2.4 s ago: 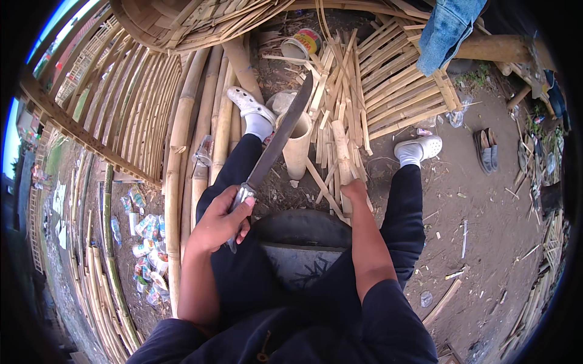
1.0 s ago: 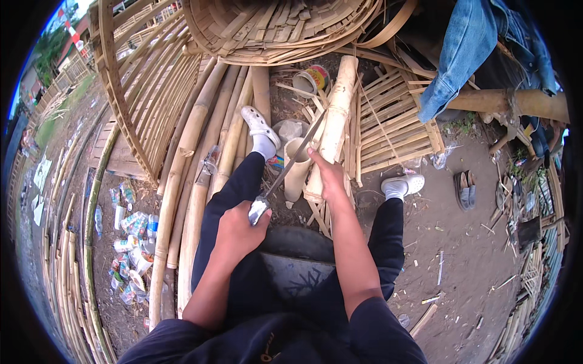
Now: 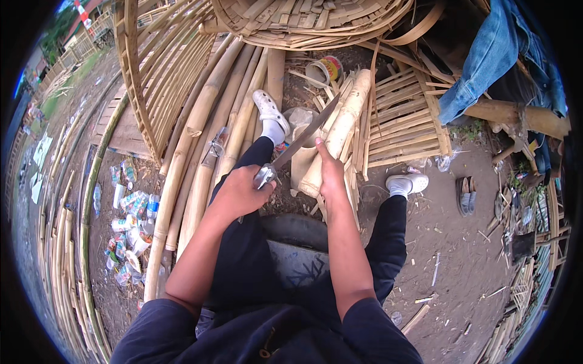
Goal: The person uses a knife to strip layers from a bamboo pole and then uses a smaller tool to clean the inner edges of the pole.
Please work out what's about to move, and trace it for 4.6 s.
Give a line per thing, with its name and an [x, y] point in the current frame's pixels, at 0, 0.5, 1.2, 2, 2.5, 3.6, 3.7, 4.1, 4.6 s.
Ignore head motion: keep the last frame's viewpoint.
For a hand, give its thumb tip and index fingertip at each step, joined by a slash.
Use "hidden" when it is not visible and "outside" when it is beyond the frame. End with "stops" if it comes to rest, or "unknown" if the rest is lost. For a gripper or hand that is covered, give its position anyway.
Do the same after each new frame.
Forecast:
thick bamboo club: [340, 133] [335, 134] [347, 131] [354, 112] [340, 109] [347, 110] [346, 107] [363, 142] [360, 151]
left hand: [269, 188]/[260, 178] [265, 180]/[251, 179] [250, 173]/[246, 169] [254, 180]/[253, 177] [249, 165]/[252, 161] [250, 158]/[252, 157] [249, 158]/[252, 156] [254, 155]/[254, 152] [254, 156]/[254, 151]
right hand: [317, 142]/[318, 146] [313, 145]/[314, 149] [323, 155]/[326, 158] [301, 157]/[320, 152] [306, 160]/[324, 154] [314, 157]/[329, 153] [322, 159]/[334, 155] [369, 199]/[378, 192] [372, 211]/[381, 201]

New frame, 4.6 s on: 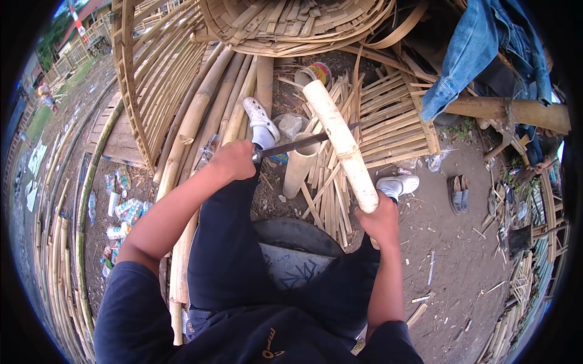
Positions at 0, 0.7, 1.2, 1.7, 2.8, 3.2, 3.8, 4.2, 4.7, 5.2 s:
long machete knife: [296, 145] [297, 145] [290, 146] [294, 147] [285, 147] [283, 153] [275, 153] [290, 148] [278, 157] [290, 156]
thick bamboo club: [347, 153] [351, 167] [351, 164] [420, 125] [412, 120] [339, 178] [337, 168] [372, 145] [346, 181] [358, 155]
left hand: [244, 161]/[244, 156] [248, 161]/[249, 155] [242, 163]/[241, 157] [245, 165]/[244, 158] [243, 161]/[242, 156] [245, 159]/[244, 153] [251, 165]/[230, 163] [268, 158]/[250, 152] [237, 166]/[241, 148] [260, 165]/[260, 156]
right hand: [361, 211]/[370, 201] [358, 217]/[365, 209] [356, 217]/[362, 210] [388, 193]/[396, 187] [381, 185]/[389, 181] [338, 218]/[344, 216] [330, 224]/[331, 221] [353, 216]/[356, 213] [327, 233]/[328, 234] [344, 224]/[350, 217]

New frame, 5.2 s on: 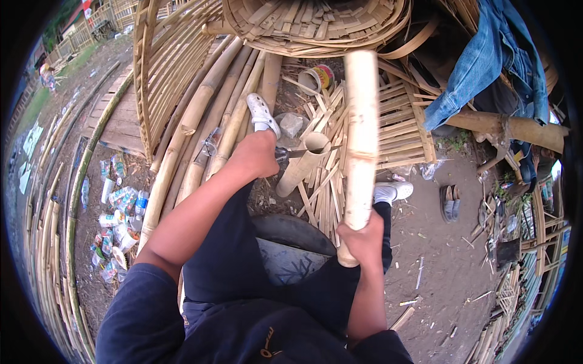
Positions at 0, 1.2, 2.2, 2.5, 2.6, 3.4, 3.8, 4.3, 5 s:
long machete knife: [295, 154] [297, 156] [282, 165] [284, 171] [276, 171] [281, 150] [279, 152] [276, 159] [275, 173]
thick bamboo club: [362, 157] [319, 179] [355, 146] [335, 183] [327, 181] [466, 164] [330, 172] [300, 183] [299, 186]
short hollow bamboo tube: [302, 165] [295, 178] [297, 167] [305, 169] [298, 170] [296, 155] [298, 152] [311, 153] [315, 168]
left hand: [265, 160]/[265, 151] [274, 168]/[264, 132] [243, 178]/[238, 171] [247, 180]/[243, 174] [245, 177]/[243, 171] [250, 156]/[248, 152] [252, 158]/[252, 151] [257, 165]/[255, 158] [254, 182]/[253, 172]
right hand: [344, 222]/[350, 217] [307, 234]/[314, 232] [347, 206]/[352, 202] [331, 221]/[337, 218] [325, 223]/[332, 220] [378, 184]/[384, 182] [326, 211]/[329, 212] [297, 234]/[301, 234] [299, 236]/[303, 235]

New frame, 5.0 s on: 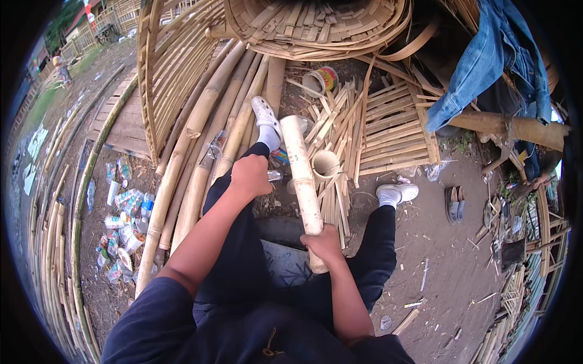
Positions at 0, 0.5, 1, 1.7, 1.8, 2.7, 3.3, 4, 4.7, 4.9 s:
long machete knife: [281, 176] [291, 168] [287, 168] [292, 156] [300, 155] [297, 163] [290, 162] [294, 160] [286, 158] [296, 160]
thick bamboo club: [305, 188] [310, 176] [309, 185] [422, 118] [441, 184] [369, 158] [339, 182] [337, 187] [419, 154] [352, 174]
short hollow bamboo tube: [321, 170] [326, 163] [322, 159] [311, 154] [319, 154] [322, 161] [314, 157] [315, 154] [305, 153] [316, 153]
left hand: [261, 184]/[259, 174] [274, 174]/[269, 164] [270, 170]/[265, 160] [273, 167]/[269, 159] [282, 164]/[278, 156] [276, 168]/[270, 159] [271, 167]/[263, 157] [267, 167]/[261, 158] [264, 163]/[258, 157] [271, 164]/[265, 156]
right hand: [305, 238]/[309, 237] [310, 224]/[313, 222] [312, 229]/[313, 229] [364, 193]/[367, 188] [358, 197]/[364, 194] [359, 206]/[363, 201] [338, 217]/[344, 216] [335, 212]/[341, 211] [371, 199]/[377, 195] [344, 207]/[353, 203]

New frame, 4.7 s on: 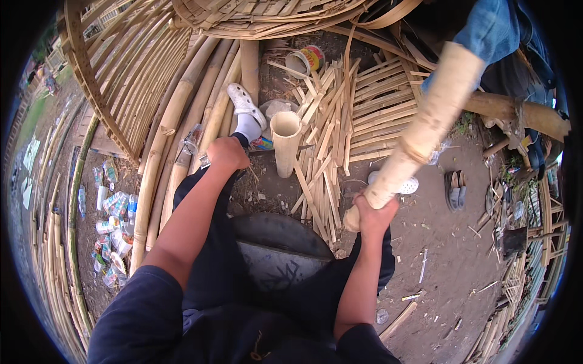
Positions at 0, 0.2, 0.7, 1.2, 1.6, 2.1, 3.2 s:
long machete knife: [263, 150] [275, 152] [265, 153] [264, 156] [271, 157] [270, 172] [269, 171]
thick bamboo club: [416, 144] [339, 165] [335, 165] [291, 187] [459, 122] [296, 191] [292, 173]
short hollow bamboo tube: [285, 144] [298, 143] [296, 145] [303, 149] [298, 149] [310, 159] [310, 144]
left hand: [239, 158]/[233, 150] [247, 158]/[241, 149] [244, 161]/[233, 155] [251, 163]/[245, 153] [253, 165]/[249, 155] [252, 185]/[250, 175] [249, 188]/[243, 182]
right hand: [358, 196]/[365, 191] [330, 203]/[341, 198] [323, 216]/[325, 211] [295, 234]/[298, 231] [329, 206]/[337, 197] [298, 236]/[307, 232] [292, 213]/[298, 212]

